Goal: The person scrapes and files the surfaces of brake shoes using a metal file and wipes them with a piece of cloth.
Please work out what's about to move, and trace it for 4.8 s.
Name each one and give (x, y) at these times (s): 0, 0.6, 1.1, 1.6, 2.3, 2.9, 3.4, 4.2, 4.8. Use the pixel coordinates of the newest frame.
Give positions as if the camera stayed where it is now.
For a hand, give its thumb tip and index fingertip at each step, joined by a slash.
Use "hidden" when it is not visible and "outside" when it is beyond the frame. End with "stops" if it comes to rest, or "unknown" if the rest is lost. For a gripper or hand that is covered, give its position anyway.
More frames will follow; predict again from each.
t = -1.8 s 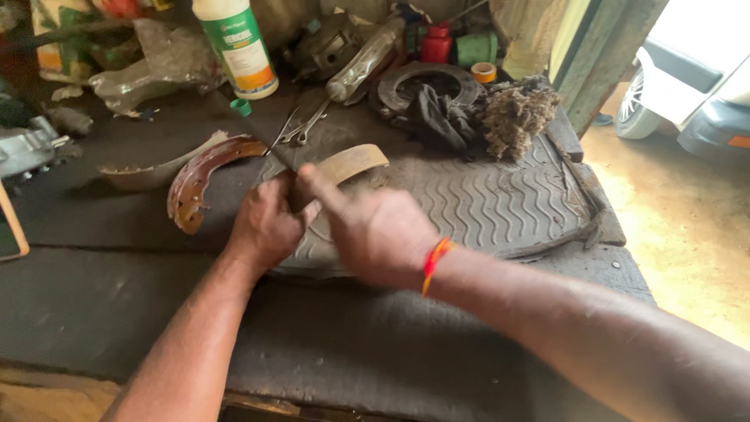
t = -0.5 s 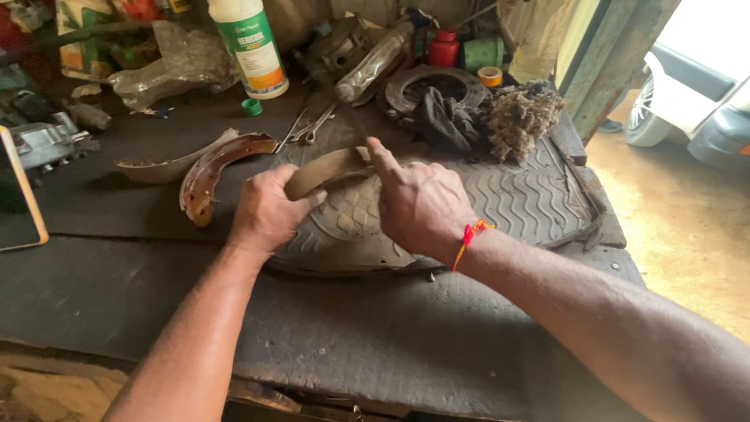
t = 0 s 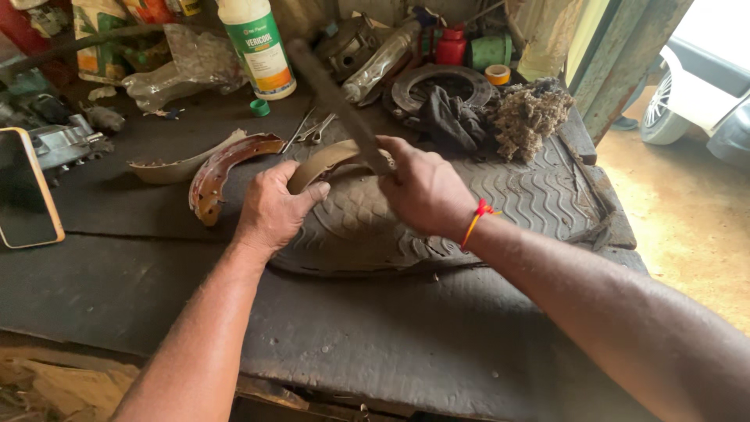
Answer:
curved brake shoe with tan lining: (333, 157) (326, 159) (343, 165) (342, 181) (341, 182) (337, 153) (332, 156) (355, 163) (340, 151)
flat metal file: (340, 105) (344, 132) (299, 135) (374, 129) (363, 114) (382, 84) (321, 137) (340, 85) (372, 97)
left hand: (327, 188)/(314, 176) (332, 187)/(316, 176) (332, 193)/(311, 187) (301, 190)/(315, 177) (329, 206)/(320, 175) (338, 185)/(335, 151) (299, 143)/(332, 153) (355, 193)/(365, 155) (320, 184)/(334, 146)
right hand: (387, 179)/(380, 142) (377, 182)/(367, 136) (369, 215)/(345, 168) (402, 185)/(388, 145) (409, 173)/(400, 136) (416, 159)/(411, 110) (378, 193)/(353, 147) (403, 155)/(388, 108) (403, 159)/(395, 111)

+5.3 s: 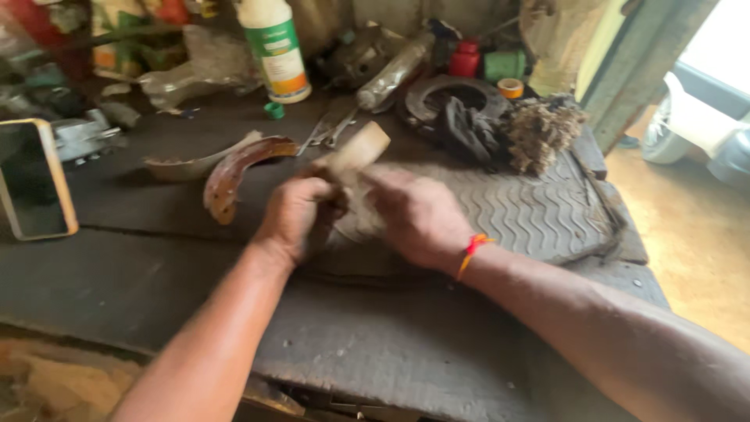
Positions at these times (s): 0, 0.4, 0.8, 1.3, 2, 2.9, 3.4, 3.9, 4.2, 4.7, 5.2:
curved brake shoe with tan lining: (354, 154) (376, 178) (379, 172) (386, 164) (322, 172) (325, 182) (322, 174) (323, 178) (327, 160) (332, 148) (354, 158)
flat metal file: (340, 168) (407, 123) (326, 169) (345, 166) (365, 136) (366, 113) (374, 120) (344, 140) (377, 106) (379, 107) (330, 156)
left hand: (333, 184)/(345, 166) (361, 194)/(360, 182) (351, 183)/(343, 173) (350, 182)/(321, 130) (263, 138)/(280, 143) (254, 143)/(270, 149) (264, 139)/(277, 141) (266, 140)/(279, 140) (281, 127)/(289, 139) (297, 133)/(288, 172) (316, 157)/(313, 188)
right hand: (372, 197)/(353, 162) (423, 157)/(419, 133) (364, 216)/(353, 187) (381, 208)/(368, 178) (402, 182)/(379, 139) (410, 175)/(397, 132) (417, 176)/(409, 136) (385, 206)/(372, 165) (411, 169)/(394, 126) (423, 167)/(419, 120) (385, 196)/(356, 153)

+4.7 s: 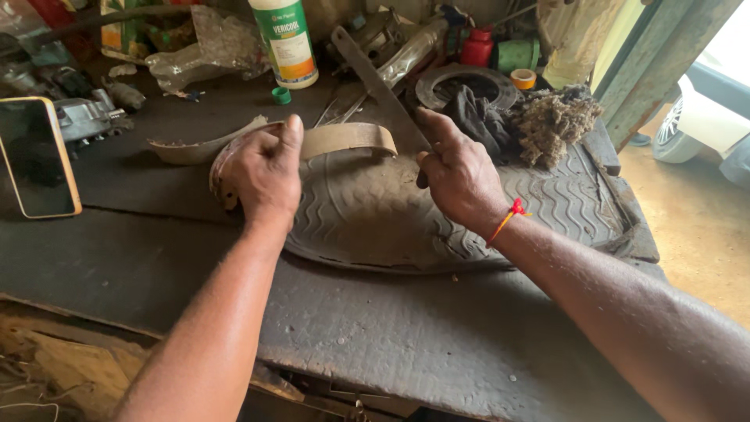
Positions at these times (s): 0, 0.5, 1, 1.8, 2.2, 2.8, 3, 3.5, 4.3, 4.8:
curved brake shoe with tan lining: (333, 137) (355, 148) (347, 150) (298, 82) (375, 157) (367, 168) (362, 177) (366, 187) (377, 173) (379, 167)
flat metal file: (381, 94) (330, 143) (325, 102) (348, 166) (380, 224) stops
dark grey cloth: (482, 123) (482, 123) (482, 123) (482, 123) (476, 113) (393, 164) (362, 177) (344, 185) (390, 167) (407, 156)
left hand: (297, 121)/(289, 161) (317, 146)/(313, 178) (317, 143)/(312, 174) (235, 117)/(284, 123) (353, 159)/(350, 193) (345, 158)/(338, 188) (347, 166)/(341, 177) (377, 203)/(368, 178) (376, 195)/(360, 174) (373, 190)/(360, 173)
right hand: (425, 157)/(422, 109) (386, 186)/(357, 142) (397, 169)/(385, 131) (399, 182)/(392, 173) (471, 156)/(477, 129) (403, 176)/(400, 156) (388, 186)/(369, 157) (373, 172)/(356, 161) (414, 151)/(397, 137) (427, 144)/(421, 136)

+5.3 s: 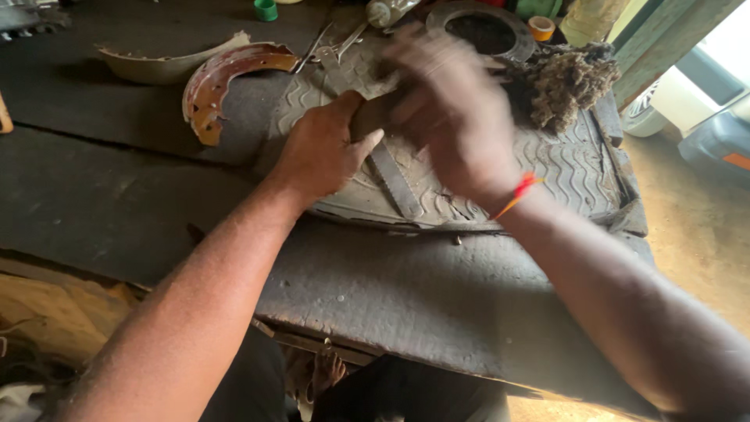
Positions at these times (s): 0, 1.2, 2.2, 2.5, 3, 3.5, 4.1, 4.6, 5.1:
curved brake shoe with tan lining: (375, 114) (388, 106) (379, 112) (388, 109) (371, 125) (388, 118) (370, 124) (343, 124) (320, 123)
dark grey cloth: (412, 100) (458, 91) (406, 92) (448, 89) (372, 94) (368, 69) (299, 68) (411, 108) (444, 89)
left hand: (372, 137)/(362, 125) (377, 134)/(355, 120) (376, 133)/(358, 115) (377, 135)/(355, 119) (376, 141)/(357, 107) (397, 90)/(382, 80) (249, 15)/(244, 2) (406, 95)/(392, 94) (447, 89)/(438, 77)
right hand: (410, 106)/(400, 60) (485, 79)/(480, 66) (422, 98)/(407, 81) (465, 89)/(453, 81) (374, 143)/(386, 86) (371, 145)/(385, 58) (377, 138)/(413, 60) (391, 138)/(409, 84) (408, 122)/(411, 99)

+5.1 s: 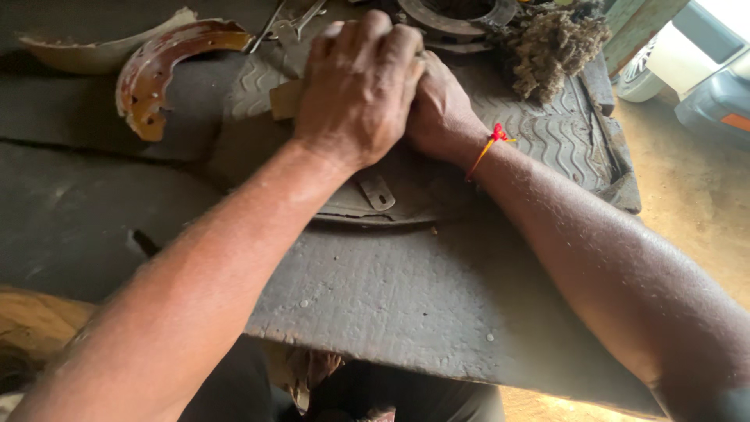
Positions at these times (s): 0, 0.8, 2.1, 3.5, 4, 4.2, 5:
curved brake shoe with tan lining: (288, 100) (347, 73) (361, 57) (346, 77) (382, 46) (374, 43) (357, 95)
dark grey cloth: (416, 53) (271, 57) (303, 98) (468, 19) (337, 104) (336, 108) (421, 55)
left hand: (422, 54)/(411, 40) (269, 56)/(258, 65) (274, 23)/(260, 22) outside/(375, 47) outside/(379, 46) outside/(385, 39) (326, 15)/(349, 17)
right hand: (386, 94)/(388, 69) (370, 93)/(401, 63) (394, 81)/(420, 64) (487, 8)/outside (358, 138)/(318, 113) (373, 130)/(330, 113) (433, 80)/(420, 38)

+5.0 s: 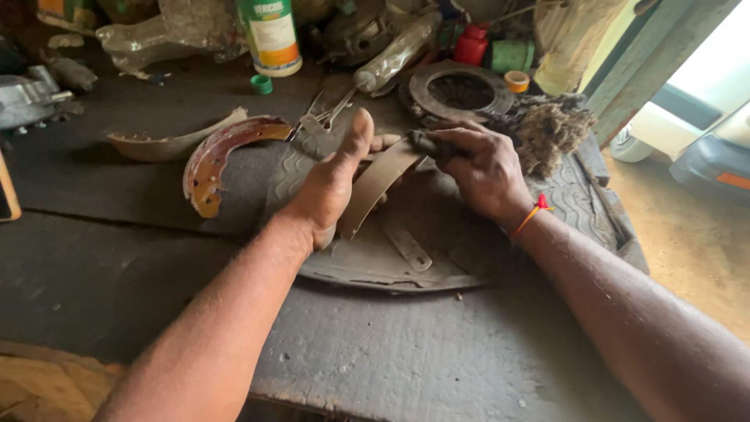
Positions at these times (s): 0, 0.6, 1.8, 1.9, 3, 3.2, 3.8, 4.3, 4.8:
curved brake shoe with tan lining: (380, 178) (384, 161) (380, 155) (380, 154) (388, 133) (303, 108) (354, 148) (313, 140) (336, 130)
dark grey cloth: (431, 143) (423, 151) (435, 140) (434, 140) (445, 138) (478, 119) (371, 135) (381, 191) (336, 170)
left hand: (358, 126)/(370, 115) (398, 197)/(396, 158) (378, 173)/(363, 145) (379, 174)/(365, 146) (382, 149)/(360, 140) (297, 90)/(308, 93) (308, 93)/(329, 92) (209, 81)/(326, 86) (259, 80)/(344, 102)
right hand: (443, 162)/(430, 130) (441, 161)/(421, 131) (437, 150)/(437, 127) (435, 148)/(436, 129) (466, 123)/(462, 105) (502, 106)/(480, 96) (390, 187)/(363, 135) (415, 219)/(388, 201) (386, 223)/(347, 204)

